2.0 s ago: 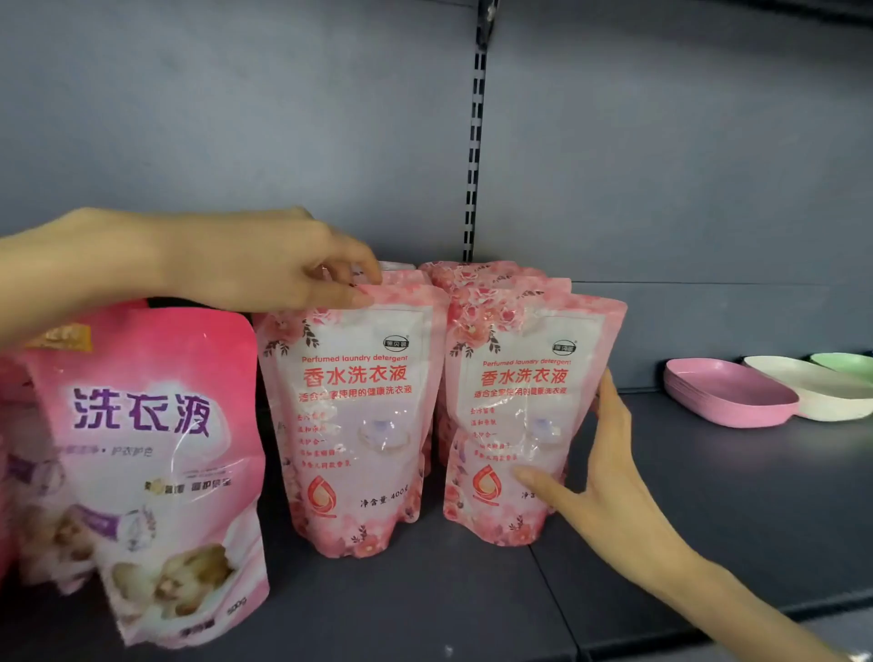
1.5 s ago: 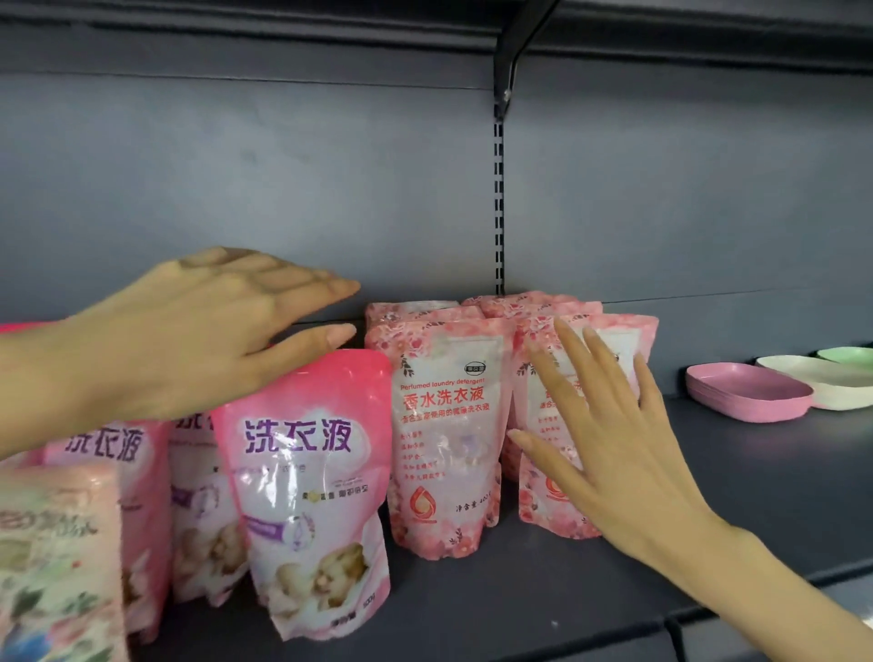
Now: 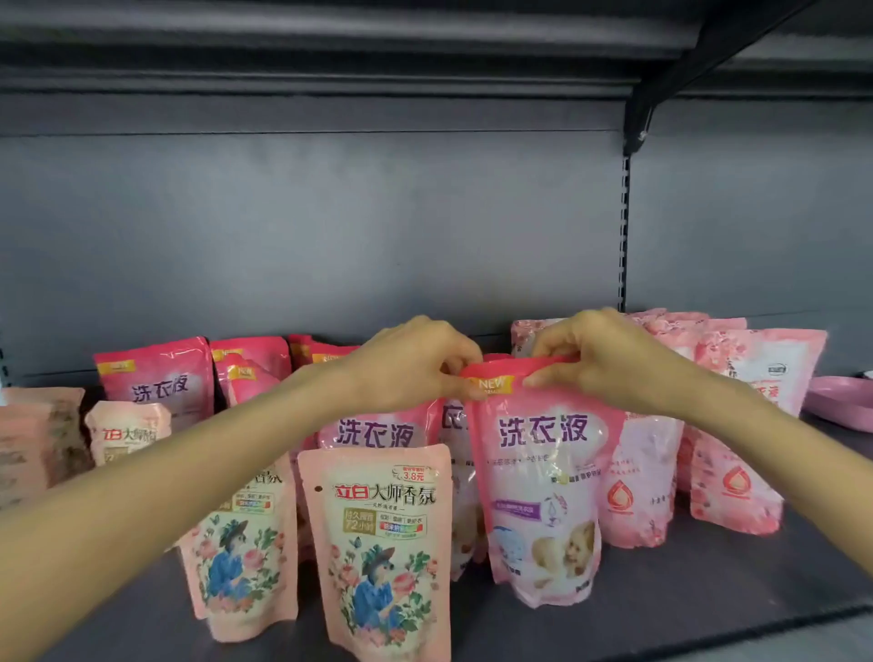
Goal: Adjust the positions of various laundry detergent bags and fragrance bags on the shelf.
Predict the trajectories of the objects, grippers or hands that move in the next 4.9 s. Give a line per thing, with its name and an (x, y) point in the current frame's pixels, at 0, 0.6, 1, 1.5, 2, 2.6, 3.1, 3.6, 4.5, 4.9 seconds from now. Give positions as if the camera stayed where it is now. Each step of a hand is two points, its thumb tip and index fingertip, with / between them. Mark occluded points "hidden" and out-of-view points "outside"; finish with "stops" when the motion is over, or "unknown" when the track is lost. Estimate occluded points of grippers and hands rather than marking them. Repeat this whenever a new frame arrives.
bright pink laundry detergent bag: (543, 478) (547, 401) (539, 382) (517, 358) (504, 369) (472, 350) (464, 348) (461, 373) (466, 387) (469, 387)
bright pink laundry detergent bag: (461, 478) (461, 478) (462, 443) (435, 364) (426, 358) (387, 383) (380, 379) (383, 375) (389, 376) (389, 371)
left hand: (491, 391)/(469, 385) (432, 354)/(434, 363) (446, 385)/(441, 390) (438, 329)/(461, 329) (430, 316)/(432, 314) (387, 344)/(382, 352) (375, 350)/(367, 349) (380, 351)/(372, 355) (380, 347)/(373, 347) (377, 346)/(369, 344)
right hand: (517, 383)/(527, 383) (521, 296)/(534, 297) (513, 279)/(524, 282) (501, 259)/(506, 263) (485, 276)/(491, 279) (455, 269)/(461, 273) (448, 288)/(454, 288) (445, 318)/(450, 312) (462, 341)/(465, 339) (464, 340)/(470, 335)

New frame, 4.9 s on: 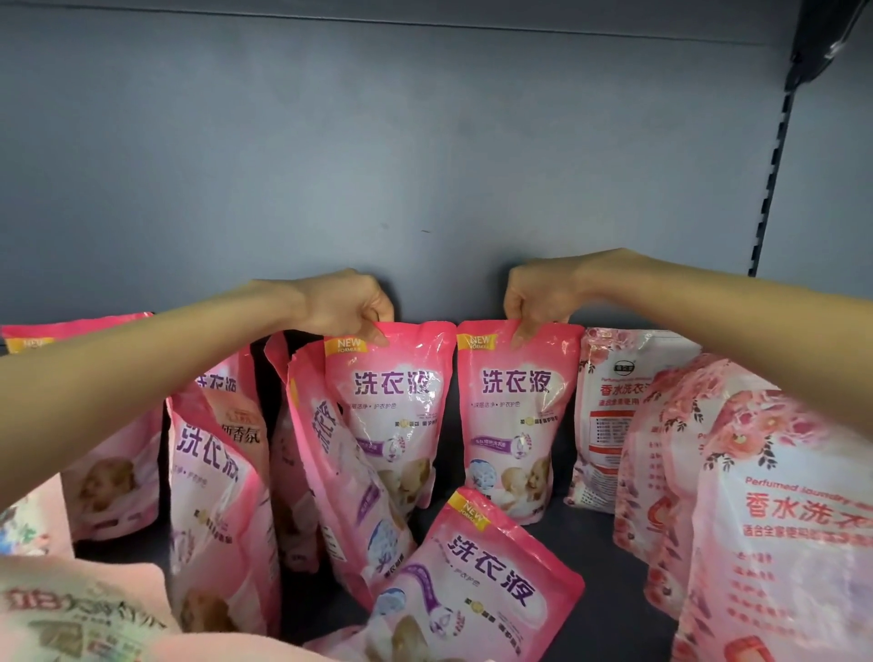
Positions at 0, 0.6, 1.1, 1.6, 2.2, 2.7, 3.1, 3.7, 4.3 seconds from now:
bright pink laundry detergent bag: (394, 414) (397, 356) stops
bright pink laundry detergent bag: (473, 591) (473, 591) (473, 591) (473, 592) (458, 584) (465, 585) (449, 574) (431, 512) (447, 504)
bright pink laundry detergent bag: (346, 480) (346, 480) (336, 484) (317, 474) (327, 478) (330, 478) (328, 475) (316, 475) (323, 473)
left hand: (388, 346)/(375, 344) (325, 303)/(338, 314) (329, 366)/(297, 370) (318, 371)/(304, 371) (324, 360)/(324, 368) (332, 366)/(334, 376) (332, 366)/(326, 374) (330, 363)/(330, 361) (339, 376)/(347, 373)
right hand: (512, 348)/(521, 341) (459, 301)/(475, 300) (408, 500)/(407, 435) (406, 519)/(431, 449) (462, 565)/(492, 505) (474, 538)/(488, 538) (443, 509)/(456, 498) (412, 418)/(437, 397) (433, 409)/(454, 401)

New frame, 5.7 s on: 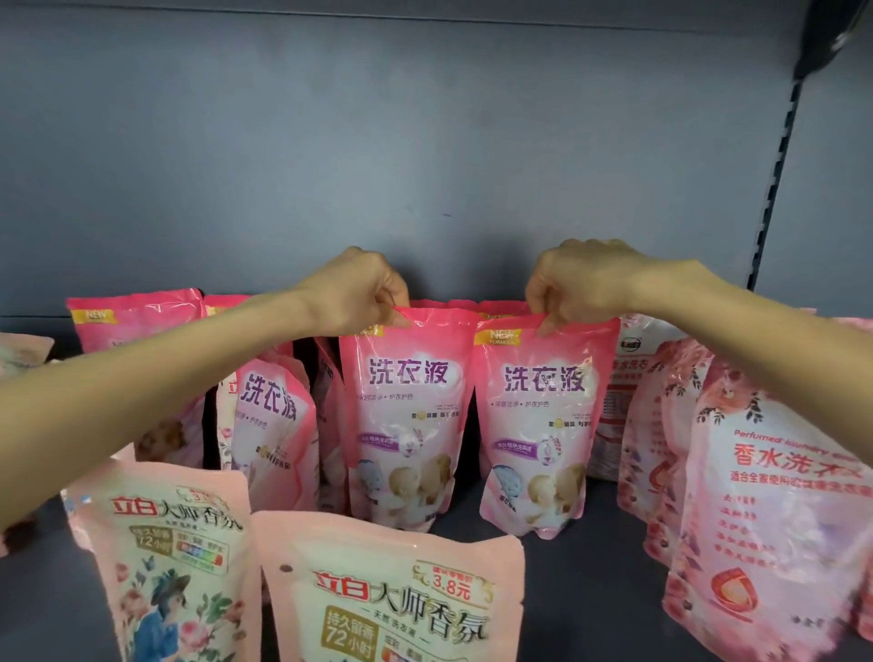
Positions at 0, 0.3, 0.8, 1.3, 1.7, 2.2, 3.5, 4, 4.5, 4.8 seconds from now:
bright pink laundry detergent bag: (270, 434) (270, 434) (270, 434) (270, 434) (270, 434) (239, 426) (269, 417) (270, 419) (281, 414) (286, 413)
bright pink laundry detergent bag: hidden hidden hidden outside outside outside outside (13, 512) (28, 511) (39, 505)
left hand: (409, 324)/(401, 322) (408, 326)/(403, 327) (410, 307)/(398, 304) (178, 362)/(206, 298) outside outside outside outside outside outside
right hand: (529, 336)/(527, 316) (538, 334)/(535, 317) (506, 314)/(495, 262) (489, 408)/(450, 315) (289, 329)/(310, 249) (165, 385)/(239, 378) (219, 365)/(237, 366) (217, 363)/(251, 358) (222, 362)/(218, 328) (218, 355)/(227, 336)

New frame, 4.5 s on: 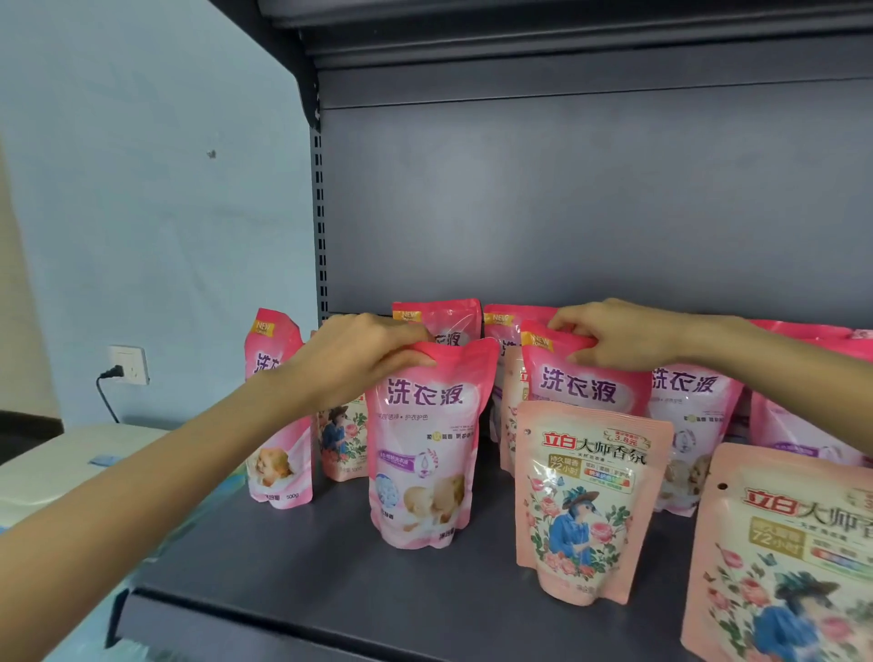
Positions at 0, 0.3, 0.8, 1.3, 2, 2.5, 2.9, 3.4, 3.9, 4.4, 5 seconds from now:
bright pink laundry detergent bag: (584, 396) (585, 395) (589, 404) (614, 397) (753, 419) (833, 457) (822, 462) (833, 467) (831, 465) (844, 466) (866, 470)
bright pink laundry detergent bag: (427, 441) (428, 439) (435, 427) (467, 372) (623, 365) (685, 425) (683, 432) (699, 436) (695, 436) (712, 436) (715, 432)
left hand: (437, 356)/(437, 342) (439, 346)/(442, 338) (447, 319)/(461, 312) (495, 259)/(500, 261) (655, 257)/(657, 261) (724, 338)/(726, 344) (732, 361)/(734, 358) (769, 359)/(745, 365) (718, 351)/(701, 354) (745, 347)/(704, 348) (554, 341)/(522, 311)
right hand: (561, 352)/(544, 328) (553, 347)/(546, 334) (565, 345)/(563, 340) (608, 319)/(614, 318) (764, 329)/(769, 326) (843, 360)/outside (839, 364)/(820, 352) (851, 382)/(820, 337) outside/(858, 353) (870, 352)/(846, 327) (735, 341)/(705, 276)

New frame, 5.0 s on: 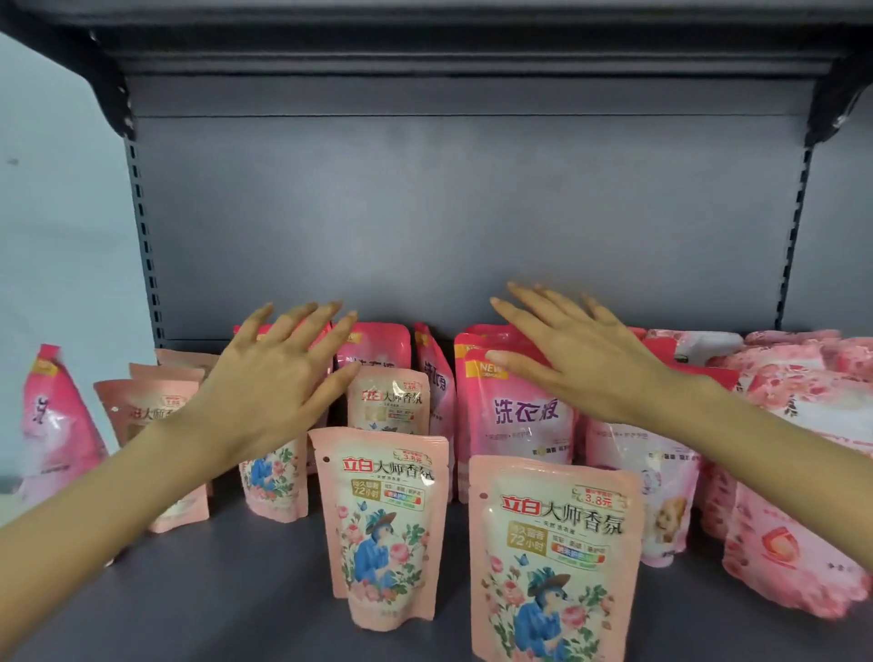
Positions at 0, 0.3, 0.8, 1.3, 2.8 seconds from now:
bright pink laundry detergent bag: (280, 362) (280, 362) (280, 362) (280, 362) (259, 313)
left hand: (350, 365)/(335, 333) (312, 377)/(297, 345) (275, 332)/(265, 291) (282, 324)/(285, 287) (254, 249)/(255, 254)
right hand: (497, 356)/(493, 292) (455, 341)/(455, 285) (412, 331)/(408, 282) (348, 324)/(354, 280) (358, 338)/(370, 332)

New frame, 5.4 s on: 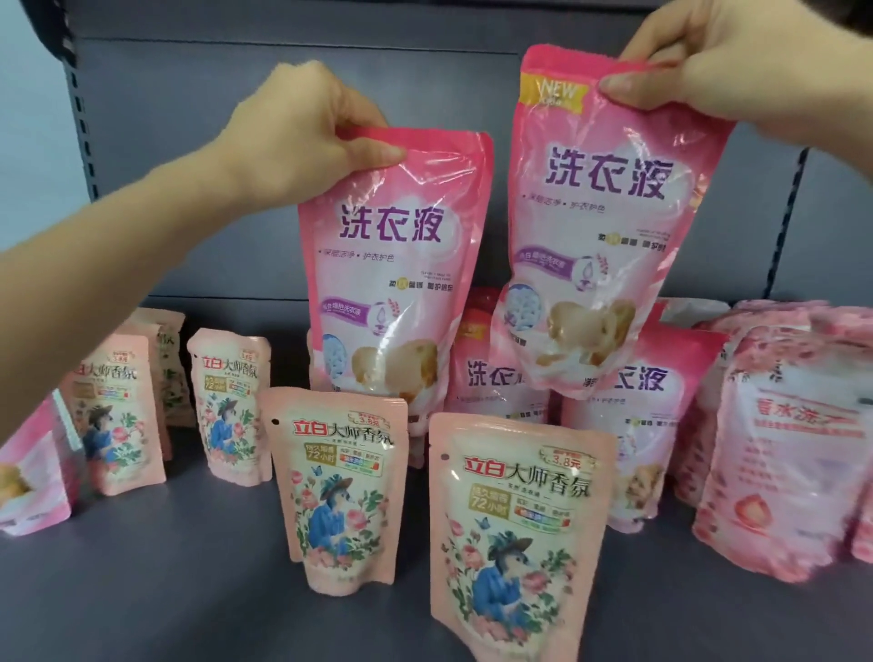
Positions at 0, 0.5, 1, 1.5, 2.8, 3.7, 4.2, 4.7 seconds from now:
bright pink laundry detergent bag: (389, 273) (472, 335) (519, 413) (524, 420) (502, 434) stops
bright pink laundry detergent bag: (600, 225) (662, 345) (666, 450) (669, 459) (658, 462) stops
peach floral fragrance bag: (334, 487) (334, 487) (334, 487) (334, 487) (324, 503) (165, 453) (132, 435) (92, 423)
peach floral fragrance bag: (514, 535) (514, 535) (514, 535) (514, 535) (511, 549) (235, 493) (180, 460) (172, 457)
left hand: (403, 145)/(396, 162) (496, 216)/(475, 235) (543, 326)/(499, 335) (551, 352)/(552, 344) (330, 436)/(336, 428) (200, 367)/(197, 369) (183, 355)/(188, 362) (23, 265)/(76, 284)
right hand: (600, 90)/(611, 89) (654, 214)/(659, 223) (650, 340)/(663, 344) (658, 371)/(673, 360) (491, 452)/(500, 459) (213, 414)/(226, 402) (187, 386)/(201, 376) (288, 228)/(311, 253)

